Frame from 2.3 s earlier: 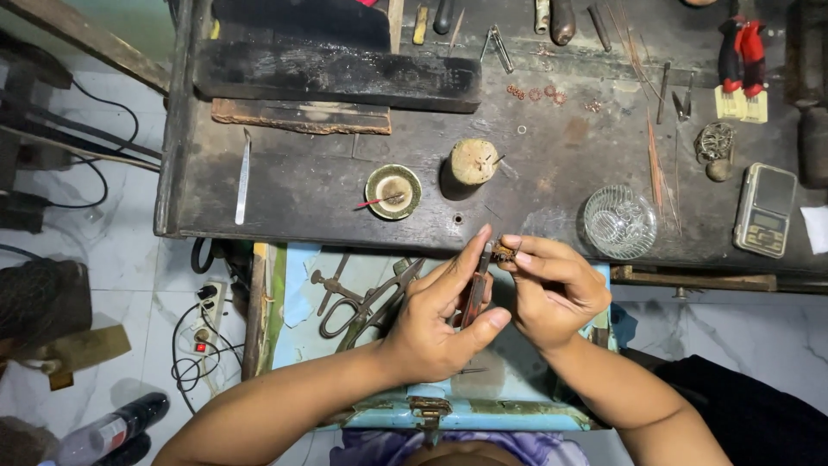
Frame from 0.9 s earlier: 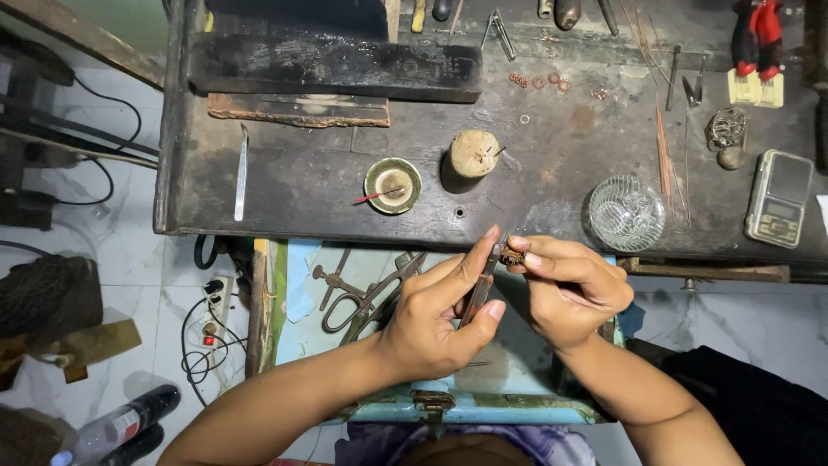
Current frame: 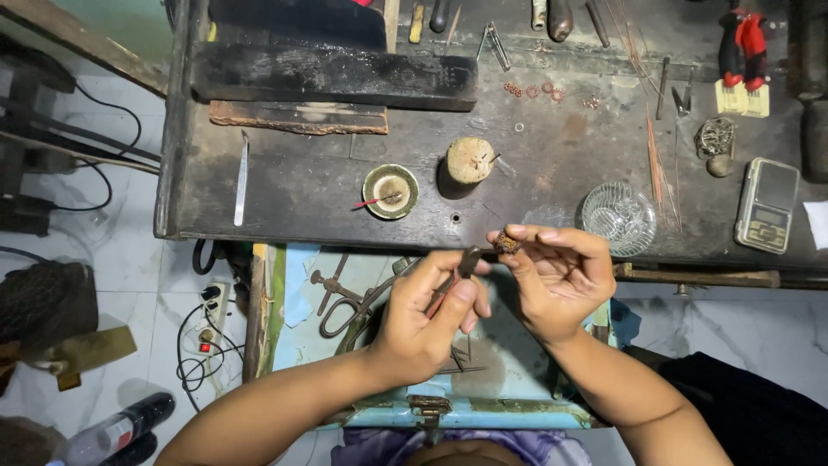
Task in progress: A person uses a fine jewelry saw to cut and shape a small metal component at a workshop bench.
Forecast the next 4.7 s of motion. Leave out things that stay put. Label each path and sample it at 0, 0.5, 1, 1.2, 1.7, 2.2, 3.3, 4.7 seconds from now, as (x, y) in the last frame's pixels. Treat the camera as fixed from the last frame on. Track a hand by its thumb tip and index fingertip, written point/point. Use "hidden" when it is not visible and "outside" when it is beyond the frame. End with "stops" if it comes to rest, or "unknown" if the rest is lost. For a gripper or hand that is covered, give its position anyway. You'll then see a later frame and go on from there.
small copper ring piece: (506, 243) (499, 249) (505, 248) (506, 250) (510, 263) (513, 276) (509, 251) (503, 223)
brown-handled pliers: (459, 277) (469, 278) (460, 276) (458, 273) (457, 278) (459, 285) (463, 283) (473, 260)
left hand: (472, 288)/(484, 270) (477, 281)/(497, 275) (478, 276)/(497, 269) (475, 275)/(486, 268) (473, 276)/(483, 266) (471, 286)/(483, 278) (476, 289)/(495, 287) (472, 269)/(496, 251)
right hand: (512, 251)/(549, 242) (505, 258)/(537, 241) (504, 255)/(522, 245) (511, 255)/(524, 250) (504, 271)/(520, 275) (507, 283)/(527, 284) (513, 265)/(567, 239) (503, 230)/(547, 200)

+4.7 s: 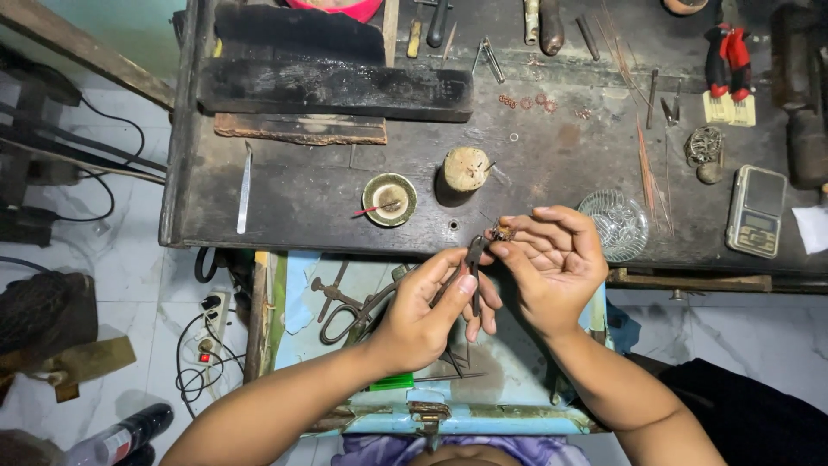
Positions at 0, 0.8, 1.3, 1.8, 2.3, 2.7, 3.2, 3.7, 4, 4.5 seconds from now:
small copper ring piece: (499, 233) (500, 237) (499, 239) (503, 249) (502, 273) (503, 282) (500, 306) (501, 314) (502, 313) (500, 304)
brown-handled pliers: (471, 269) (470, 273) (470, 273) (463, 285) (455, 299) (453, 304) (450, 319) (453, 323) (452, 323) (454, 316)
left hand: (470, 278)/(493, 260) (470, 282)/(492, 267) (471, 282)/(494, 271) (472, 293)/(493, 284) (474, 302)/(494, 300) (468, 307)/(486, 310) (469, 316)/(482, 314) (468, 321)/(480, 320) (471, 323)/(480, 322) (473, 319)/(485, 326)
right hand: (500, 240)/(542, 210) (500, 244)/(531, 228) (499, 247)/(532, 223) (492, 265)/(516, 256) (491, 285)/(517, 283) (492, 295)/(520, 294) (509, 321)/(517, 302) (510, 325)/(515, 313) (511, 324)/(515, 312) (511, 315)/(515, 301)

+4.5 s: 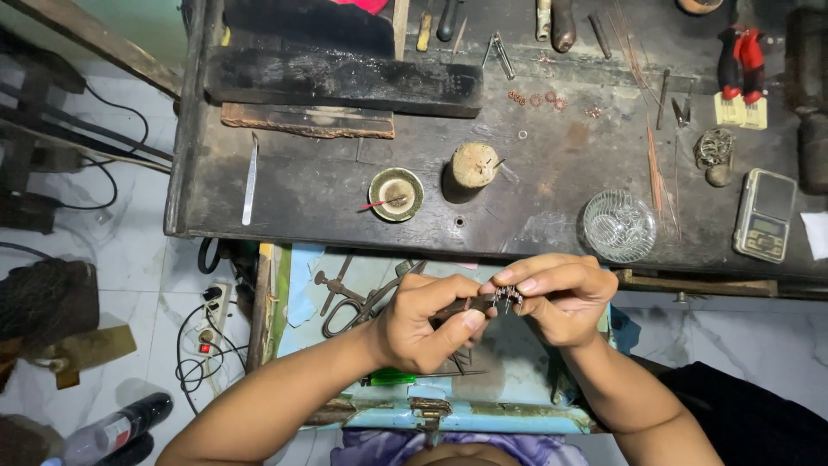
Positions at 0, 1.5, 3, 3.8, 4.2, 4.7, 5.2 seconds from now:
small copper ring piece: (507, 296) (529, 238) (527, 235) (512, 249) (511, 251) (511, 255) (510, 258)
red-handled needle file: (445, 374) hidden (484, 287) (473, 294) (468, 295) (464, 298) (462, 299)
left hand: (480, 311)/(491, 318) (467, 384)/(461, 395) (478, 278)/(498, 267) (482, 282)/(497, 243) (480, 283)/(497, 247) stops
right hand: (518, 308)/(521, 294) (532, 248)/(545, 220) (517, 249)/(552, 222) (495, 258)/(513, 241) (496, 257)/(511, 246) (497, 262)/(510, 253) (501, 262)/(513, 253)

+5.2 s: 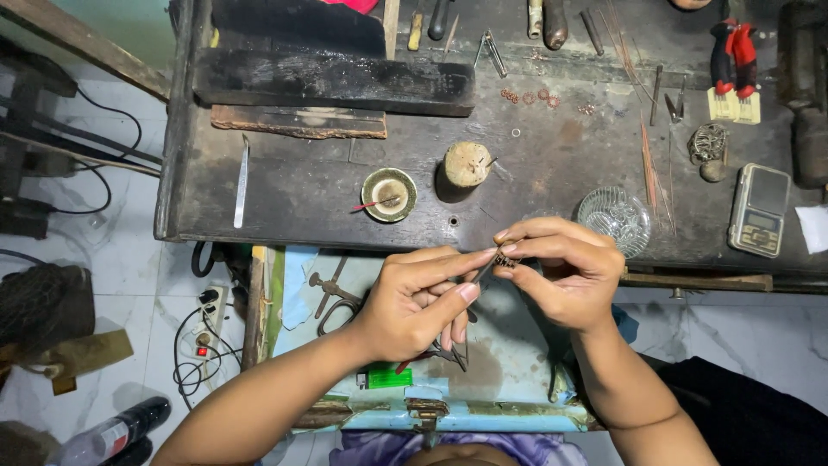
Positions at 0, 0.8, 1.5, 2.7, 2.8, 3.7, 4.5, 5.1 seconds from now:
right hand: (495, 264)/(507, 255) (494, 259)/(507, 250) (495, 258)/(513, 237) (492, 255)/(506, 241) (490, 256)/(504, 245) (492, 260)/(505, 250) (492, 262)/(504, 255) (495, 265)/(507, 258)

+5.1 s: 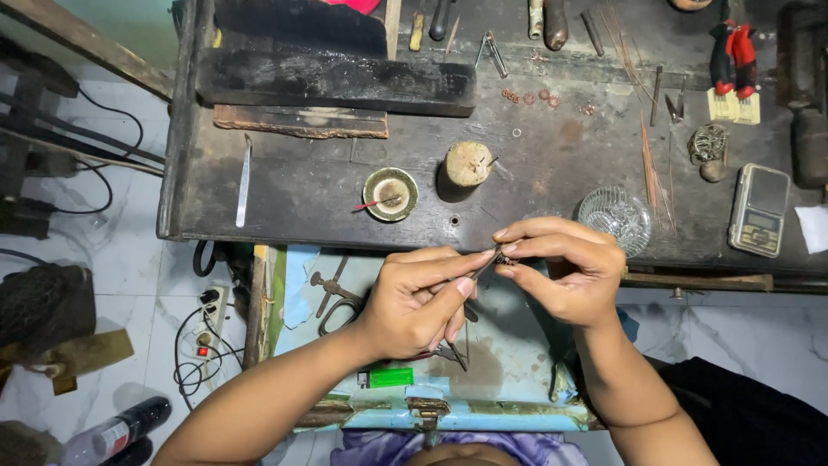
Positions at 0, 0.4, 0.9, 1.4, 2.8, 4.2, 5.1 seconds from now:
small copper ring piece: (505, 258) (505, 257) (512, 241) (510, 240) (526, 219) (492, 244) (491, 248)
red-handled needle file: (452, 299) (451, 298) (448, 292) (449, 284) hidden (362, 232) (381, 240)
left hand: (466, 281)/(488, 256) (466, 280)/(489, 254) (458, 275)/(476, 242) (458, 267)/(472, 240) (485, 352)/(495, 340) (432, 237)/(448, 231) (458, 255)/(461, 252)
right hand: (495, 264)/(507, 257) (495, 263)/(507, 256) (508, 256)/(552, 223) (501, 257)/(546, 220) (517, 225)/(531, 204) (483, 259)/(506, 241) (484, 258)/(496, 244)

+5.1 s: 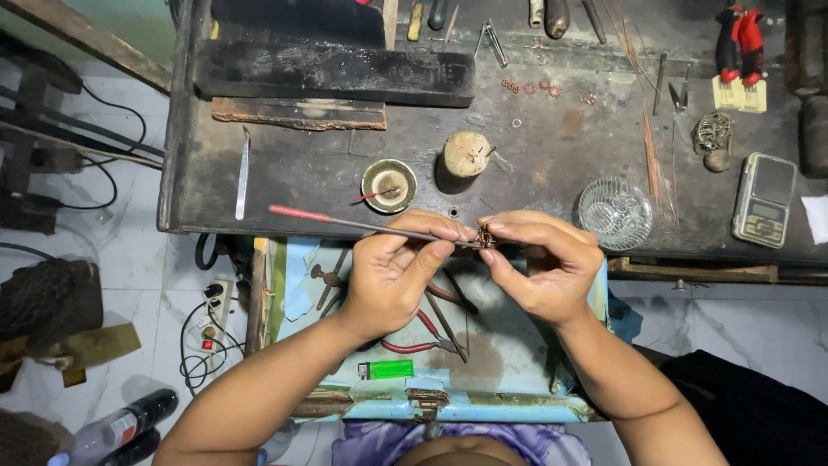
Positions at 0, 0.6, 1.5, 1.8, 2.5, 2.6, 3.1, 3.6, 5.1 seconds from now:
red-handled needle file: (375, 228) (379, 241) (382, 247) (383, 247) (369, 209) (367, 212) (370, 257) (376, 270) (377, 231)
left hand: (452, 242)/(456, 239) (461, 245)/(462, 243) (459, 246)/(463, 246) (460, 246)/(463, 246) (428, 221)/(437, 216) (432, 224)/(441, 219) (436, 229)/(449, 222) (432, 231)/(450, 211) (440, 231)/(436, 232)
right hand: (480, 246)/(492, 232) (482, 245)/(494, 232) (483, 244)/(496, 230) (483, 244)/(496, 231) (484, 238)/(537, 227) (484, 240)/(541, 226) (481, 235)/(542, 216) (470, 242)/(493, 222) (476, 239)/(492, 235)

